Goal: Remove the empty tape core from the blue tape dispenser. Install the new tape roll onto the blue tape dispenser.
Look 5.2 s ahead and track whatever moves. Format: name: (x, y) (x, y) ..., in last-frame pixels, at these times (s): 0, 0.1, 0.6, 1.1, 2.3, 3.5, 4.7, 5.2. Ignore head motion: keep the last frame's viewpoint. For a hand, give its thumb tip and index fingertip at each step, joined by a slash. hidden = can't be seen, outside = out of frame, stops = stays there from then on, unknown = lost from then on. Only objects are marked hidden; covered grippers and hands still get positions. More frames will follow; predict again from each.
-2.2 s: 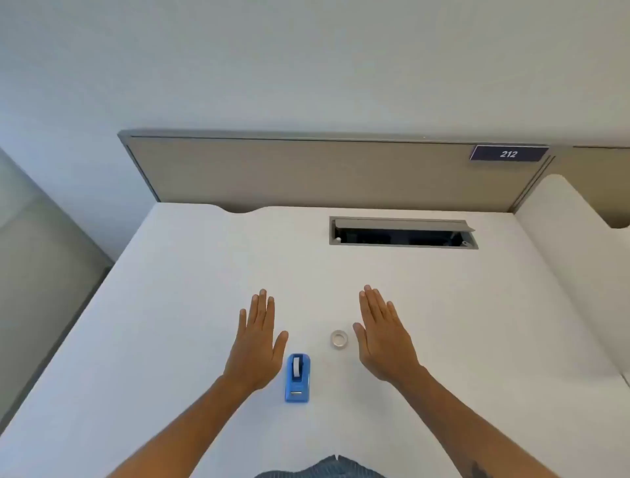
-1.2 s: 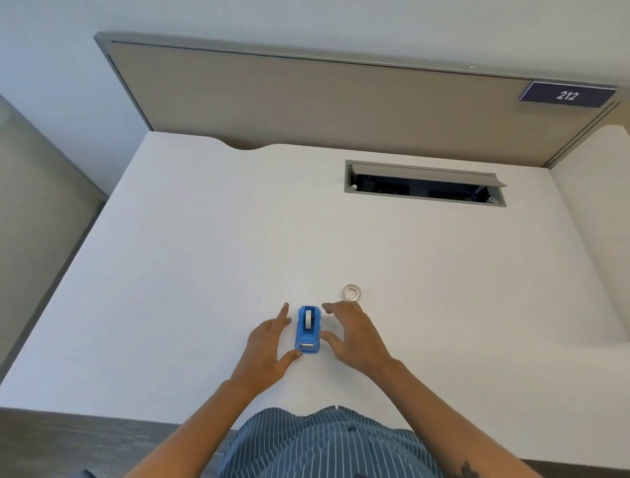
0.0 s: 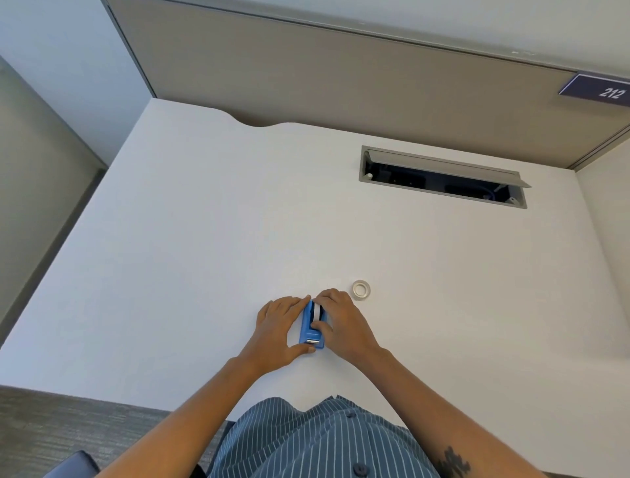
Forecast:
empty white tape core: (317, 311) (317, 311) (320, 307) (317, 305) (323, 307) (314, 285) (321, 277) (321, 277)
small black spindle: hidden hidden hidden (315, 306) (324, 309) (352, 303) (401, 294) (402, 297)
left hand: (316, 342)/(306, 297) (316, 342)/(306, 297) (296, 316)/(298, 296) (309, 310)/(310, 294) (315, 312)/(317, 301) (305, 283)/(306, 277) (358, 302)/(362, 270) (362, 299)/(369, 277)
right hand: (318, 320)/(315, 301) (317, 320)/(315, 301) (320, 316)/(317, 296) (321, 315)/(313, 288) (325, 309)/(320, 295) (342, 305)/(346, 298) (393, 293)/(401, 287) (400, 298)/(406, 289)

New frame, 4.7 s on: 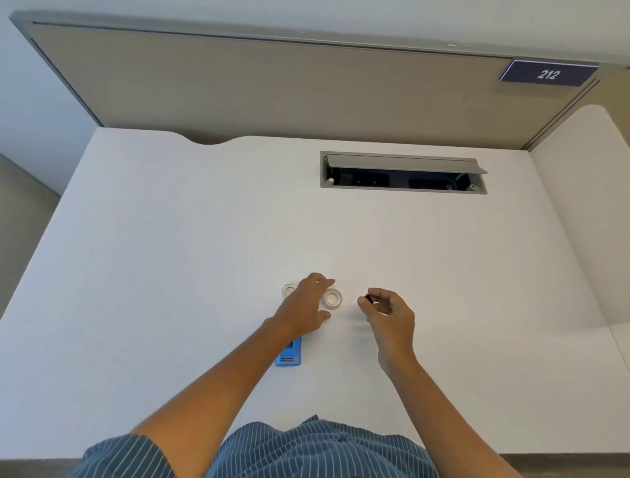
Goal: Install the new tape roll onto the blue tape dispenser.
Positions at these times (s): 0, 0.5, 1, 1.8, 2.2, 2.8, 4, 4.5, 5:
clear tape roll: (332, 298) (335, 298) (328, 291) (312, 304) (311, 308) (313, 320) (309, 324) (297, 322) (292, 325)
small black spindle: (369, 299) (370, 302) (357, 297) (321, 300) (320, 304) (317, 318) (304, 323) (292, 324) (287, 326)
left hand: (330, 312)/(331, 279) (335, 308)/(339, 284) (330, 301)/(330, 278) (313, 303)/(314, 287) (311, 309)/(311, 289) (314, 324)/(312, 300) (312, 330)/(305, 302) (298, 334)/(291, 307) (293, 336)/(286, 313)
right hand: (361, 300)/(368, 292) (369, 303)/(373, 293) (358, 303)/(360, 290) (324, 304)/(327, 290) (321, 309)/(322, 293) (320, 324)/(317, 306) (315, 324)/(312, 312) (301, 326)/(302, 323) (292, 332)/(296, 327)

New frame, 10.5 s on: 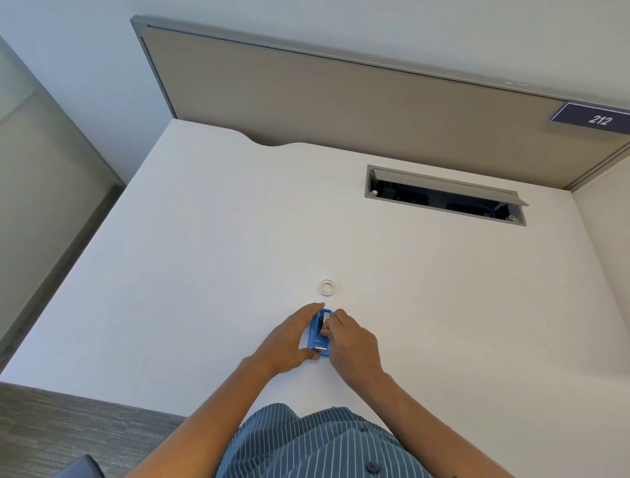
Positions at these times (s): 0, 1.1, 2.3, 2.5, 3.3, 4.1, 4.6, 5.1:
right hand: (331, 347)/(331, 337) (329, 339)/(326, 322) (333, 342)/(329, 331) (335, 347)/(331, 338) (332, 347)/(328, 342) (333, 357)/(328, 353) (328, 368)/(326, 364) (327, 358)/(323, 358)

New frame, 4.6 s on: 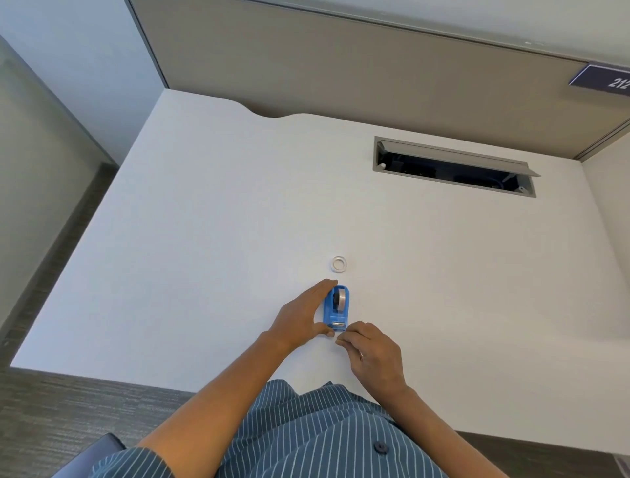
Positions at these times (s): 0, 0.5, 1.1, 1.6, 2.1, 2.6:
right hand: (344, 343)/(342, 339) (343, 333)/(338, 333) (341, 334)/(339, 334) (342, 329)/(349, 341) (339, 326)/(352, 341) (341, 333)/(353, 342)

